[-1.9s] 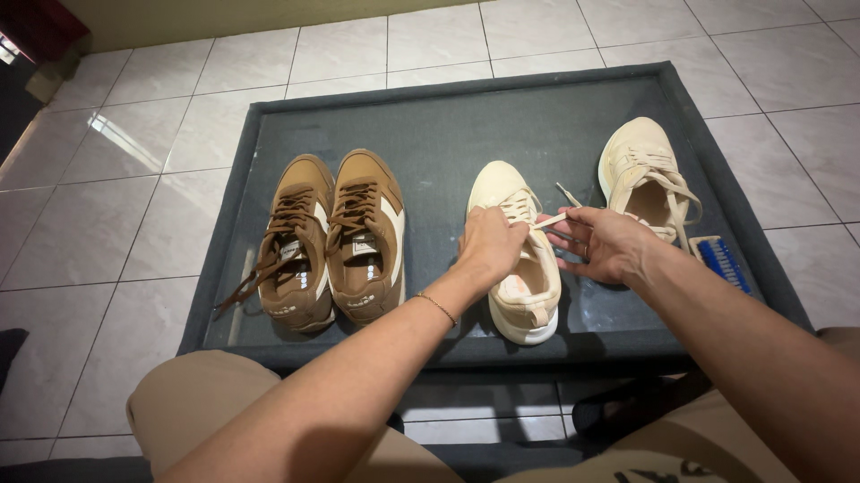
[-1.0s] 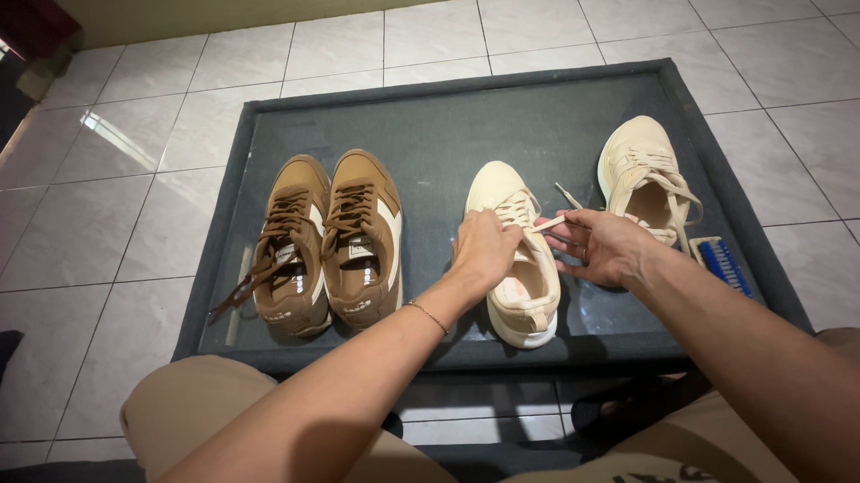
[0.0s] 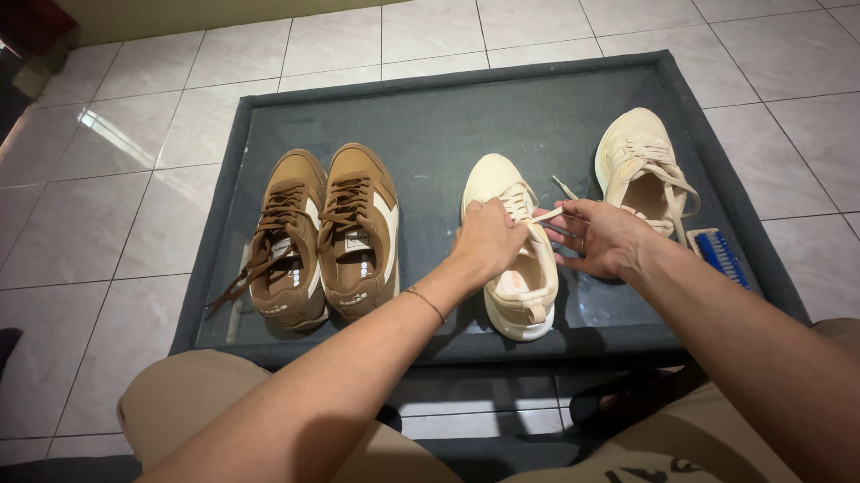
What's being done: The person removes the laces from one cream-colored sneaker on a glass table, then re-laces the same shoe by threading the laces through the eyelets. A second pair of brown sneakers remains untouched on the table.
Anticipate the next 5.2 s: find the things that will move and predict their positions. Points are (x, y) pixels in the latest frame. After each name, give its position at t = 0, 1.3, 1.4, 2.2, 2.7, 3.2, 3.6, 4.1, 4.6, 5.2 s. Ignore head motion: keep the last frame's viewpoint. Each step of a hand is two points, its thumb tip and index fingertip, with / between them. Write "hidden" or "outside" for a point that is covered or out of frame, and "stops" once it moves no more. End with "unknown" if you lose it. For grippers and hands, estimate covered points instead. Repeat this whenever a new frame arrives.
left hand: (522, 227)/(504, 225) (524, 229)/(514, 236) (525, 228)/(515, 235) (526, 231)/(515, 241) (526, 228)/(517, 242) (526, 230)/(517, 241) (526, 225)/(510, 233) stops

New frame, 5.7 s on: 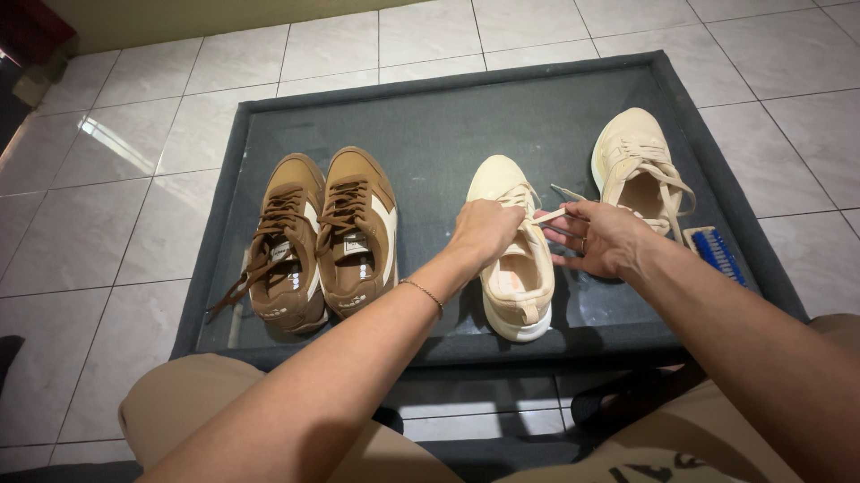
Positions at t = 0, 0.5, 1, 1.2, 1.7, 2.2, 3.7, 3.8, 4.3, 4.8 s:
left hand: (518, 211)/(512, 230) (513, 213)/(513, 233) (512, 215)/(515, 235) (511, 213)/(515, 234) (517, 211)/(515, 239) (526, 225)/(516, 249) (524, 227)/(514, 234) stops
right hand: (571, 204)/(558, 210) (571, 204)/(557, 211) (572, 203)/(557, 210) (572, 204)/(557, 210) (572, 203)/(559, 209) (572, 201)/(556, 208) (568, 202)/(554, 211) (568, 203)/(553, 211) (581, 176)/(570, 183) (575, 176)/(568, 177)

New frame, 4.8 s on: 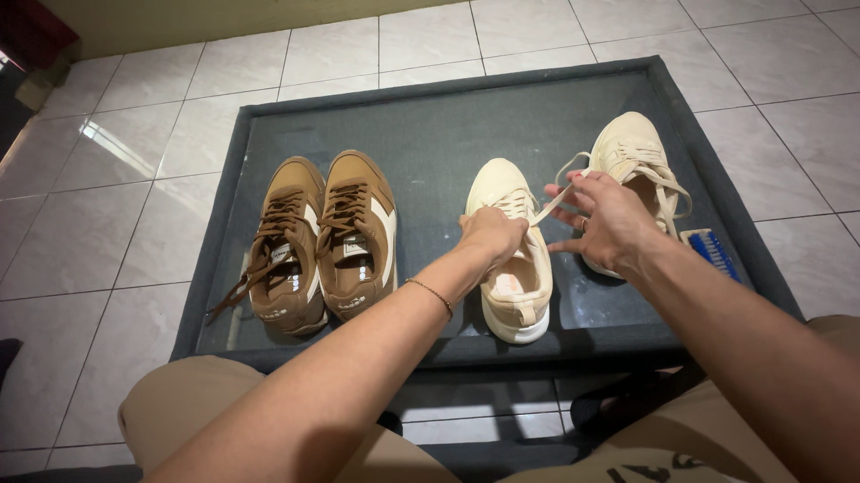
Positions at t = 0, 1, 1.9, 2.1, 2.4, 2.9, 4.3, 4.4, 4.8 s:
right hand: (573, 178)/(566, 179) (578, 181)/(568, 185) (585, 182)/(569, 184) stops

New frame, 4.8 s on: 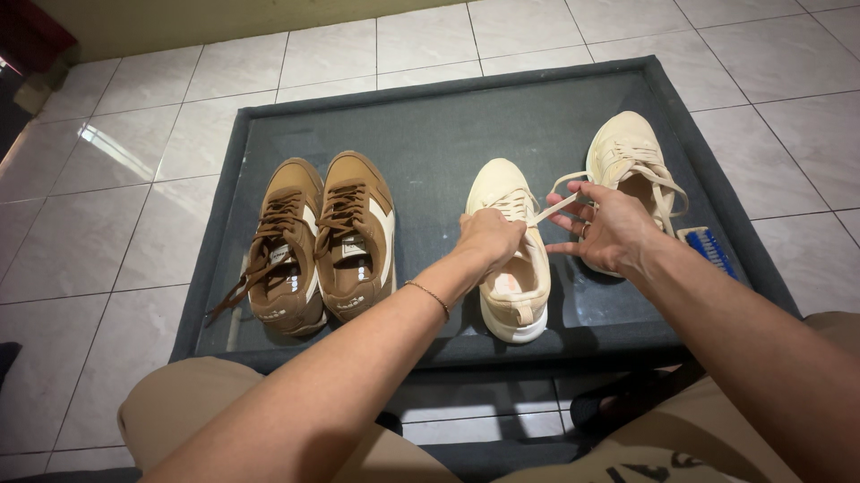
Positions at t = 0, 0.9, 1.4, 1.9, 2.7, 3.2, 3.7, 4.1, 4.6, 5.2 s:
left hand: (522, 224)/(512, 236) (516, 218)/(510, 237) (513, 219)/(509, 237) (509, 219)/(508, 236) (505, 222)/(512, 236) (501, 224)/(506, 237) (498, 226)/(499, 239) (497, 228)/(497, 239) (501, 224)/(505, 241) (513, 232)/(514, 249)

